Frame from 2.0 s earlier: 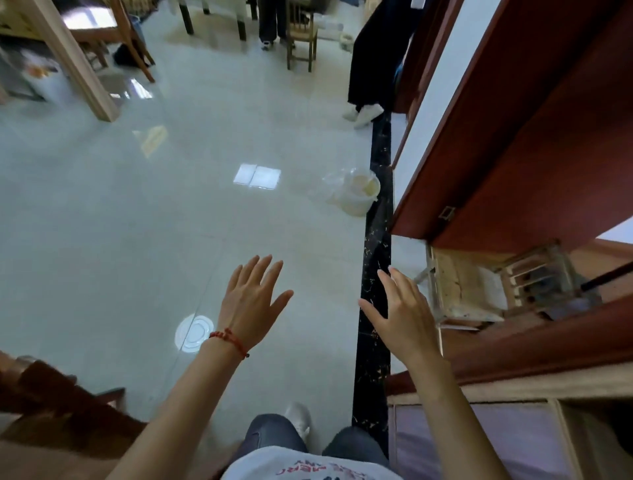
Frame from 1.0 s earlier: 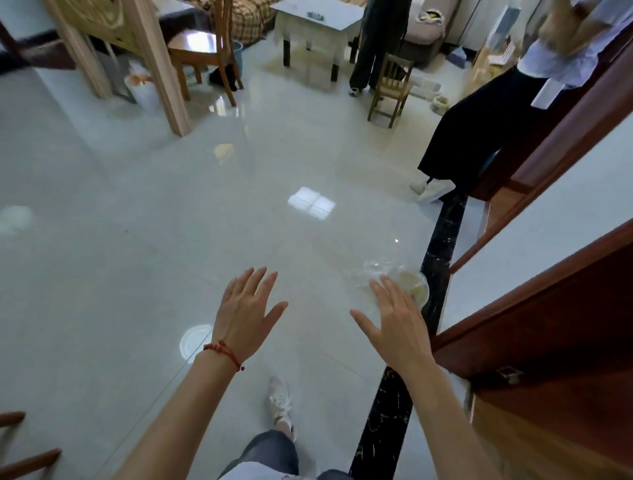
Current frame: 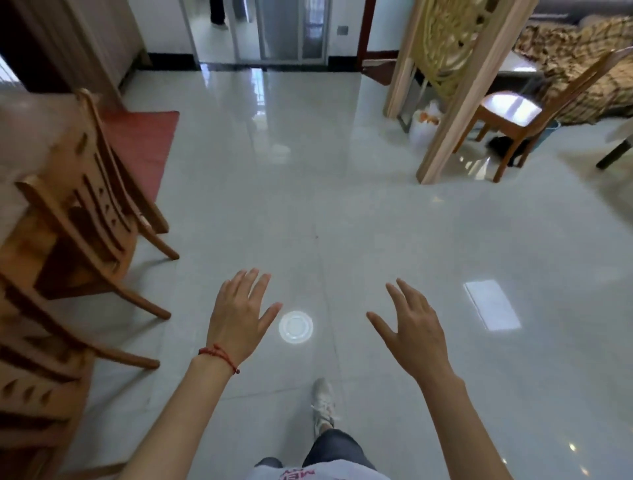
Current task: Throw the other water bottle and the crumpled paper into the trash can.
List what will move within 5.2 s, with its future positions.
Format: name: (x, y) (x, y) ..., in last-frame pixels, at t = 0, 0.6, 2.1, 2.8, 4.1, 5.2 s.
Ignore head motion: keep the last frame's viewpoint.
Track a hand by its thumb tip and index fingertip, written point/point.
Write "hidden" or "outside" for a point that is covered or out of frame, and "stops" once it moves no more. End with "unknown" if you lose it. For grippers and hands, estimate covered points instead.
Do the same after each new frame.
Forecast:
left hand: (283, 291)/(262, 289) (286, 148)/(268, 161) (242, 25)/(232, 34) (183, 23)/(169, 22) (27, 8)/(11, 17) outside
right hand: (370, 313)/(390, 287) (341, 166)/(352, 152) (273, 32)/(278, 28) (205, 11)/(203, 9) (50, 3)/(39, 0) outside

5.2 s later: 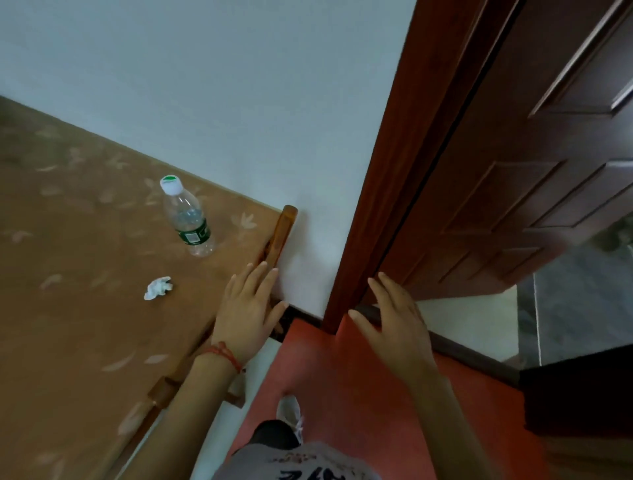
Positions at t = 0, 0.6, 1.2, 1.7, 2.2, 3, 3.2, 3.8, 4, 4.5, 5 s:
clear plastic water bottle with green label: (188, 219) (188, 219) (188, 219) (183, 212) (195, 218) (173, 233) (147, 243) outside outside outside hidden
crumpled white paper: (158, 288) (158, 288) (158, 288) (158, 288) (160, 285) (119, 294) (90, 316) outside outside hidden hidden
left hand: (288, 296)/(273, 272) (189, 266)/(166, 247) (160, 254)/(135, 266) (155, 277)/(131, 280) (171, 283)/(155, 290) (125, 291)/(127, 296) (97, 312)/(98, 317) outside outside outside unknown
right hand: (352, 309)/(369, 274) (235, 229)/(238, 198) (186, 219)/(182, 184) (174, 215)/(177, 201) (187, 214)/(185, 201) (163, 228)/(156, 217) (139, 242)/(129, 227) outside outside outside unknown

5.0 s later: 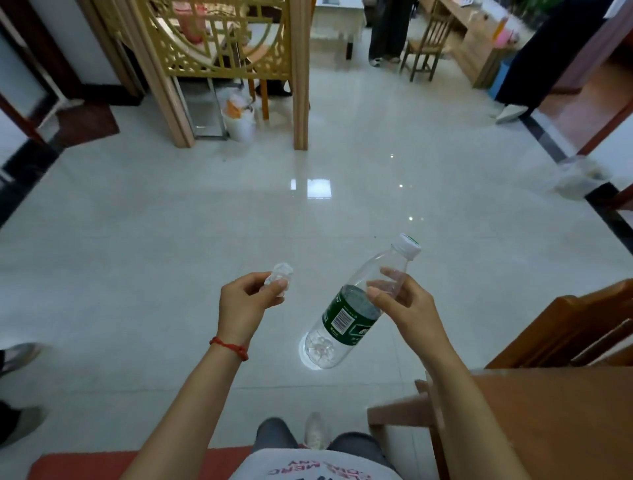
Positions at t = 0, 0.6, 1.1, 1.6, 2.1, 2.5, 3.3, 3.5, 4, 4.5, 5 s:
clear plastic water bottle with green label: (359, 304) (342, 177) (350, 132) (381, 106) (414, 104) (438, 129) (588, 149) (629, 144) outside outside outside
crumpled white paper: (280, 275) (289, 159) (311, 112) (351, 87) (402, 86) (436, 104) (569, 123) (607, 123) outside outside outside
left hand: (283, 280)/(282, 276) (291, 162)/(291, 159) (313, 117)/(313, 111) (352, 91)/(352, 86) (401, 91)/(402, 86) (434, 107)/(436, 105) (567, 125)/(569, 124) (606, 124)/(608, 124) outside outside outside
right hand: (367, 289)/(375, 268) (348, 166)/(357, 160) (355, 123)/(364, 119) (388, 100)/(396, 97) (422, 96)/(436, 105) (447, 126)/(461, 135) (601, 147)/(616, 157) outside outside outside outside

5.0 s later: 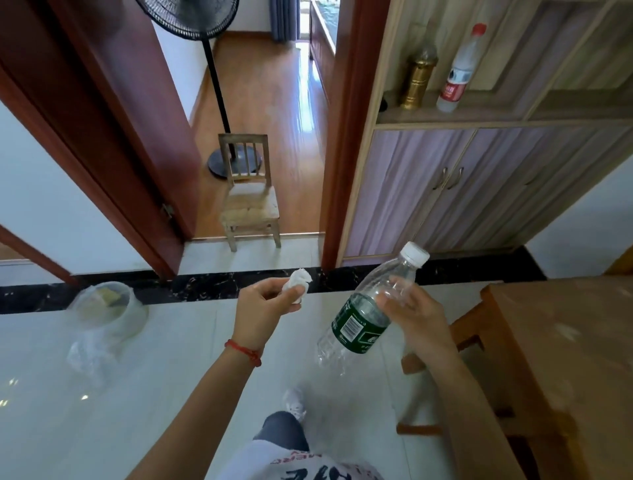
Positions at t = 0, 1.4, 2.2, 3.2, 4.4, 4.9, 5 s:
clear plastic water bottle with green label: (369, 310) (436, 150) (477, 177) outside outside outside outside
crumpled white paper: (298, 282) (416, 127) (473, 150) outside outside outside outside
left hand: (303, 285)/(302, 281) (416, 129)/(421, 126) (472, 153)/(476, 150) outside outside outside outside
right hand: (375, 296)/(382, 281) (446, 145)/(452, 142) (493, 174)/(501, 177) outside outside outside outside

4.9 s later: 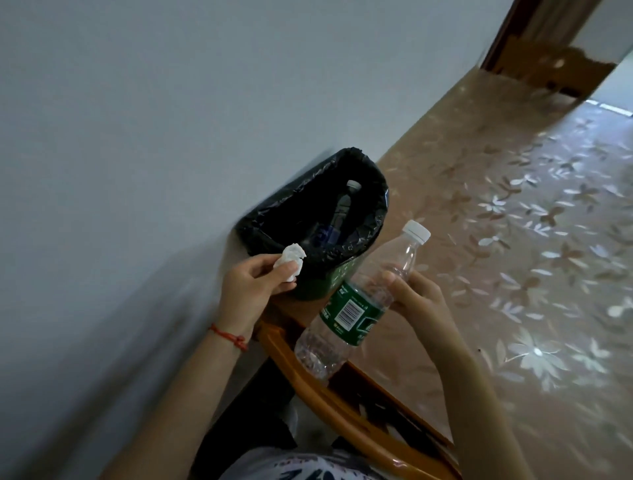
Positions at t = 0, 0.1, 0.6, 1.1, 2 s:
clear plastic water bottle with green label: (359, 302) (355, 296) (361, 282) (359, 271) (349, 186)
crumpled white paper: (291, 259) (291, 250) (315, 204) hidden hidden
left hand: (297, 261)/(296, 259) (297, 252)/(295, 249) (320, 208)/(317, 205) (311, 215)/(305, 202) (267, 271)/(258, 255)
right hand: (385, 274)/(373, 264) (383, 271)/(371, 260) (390, 260)/(384, 248) (388, 249)/(378, 238) (358, 155)/(358, 173)

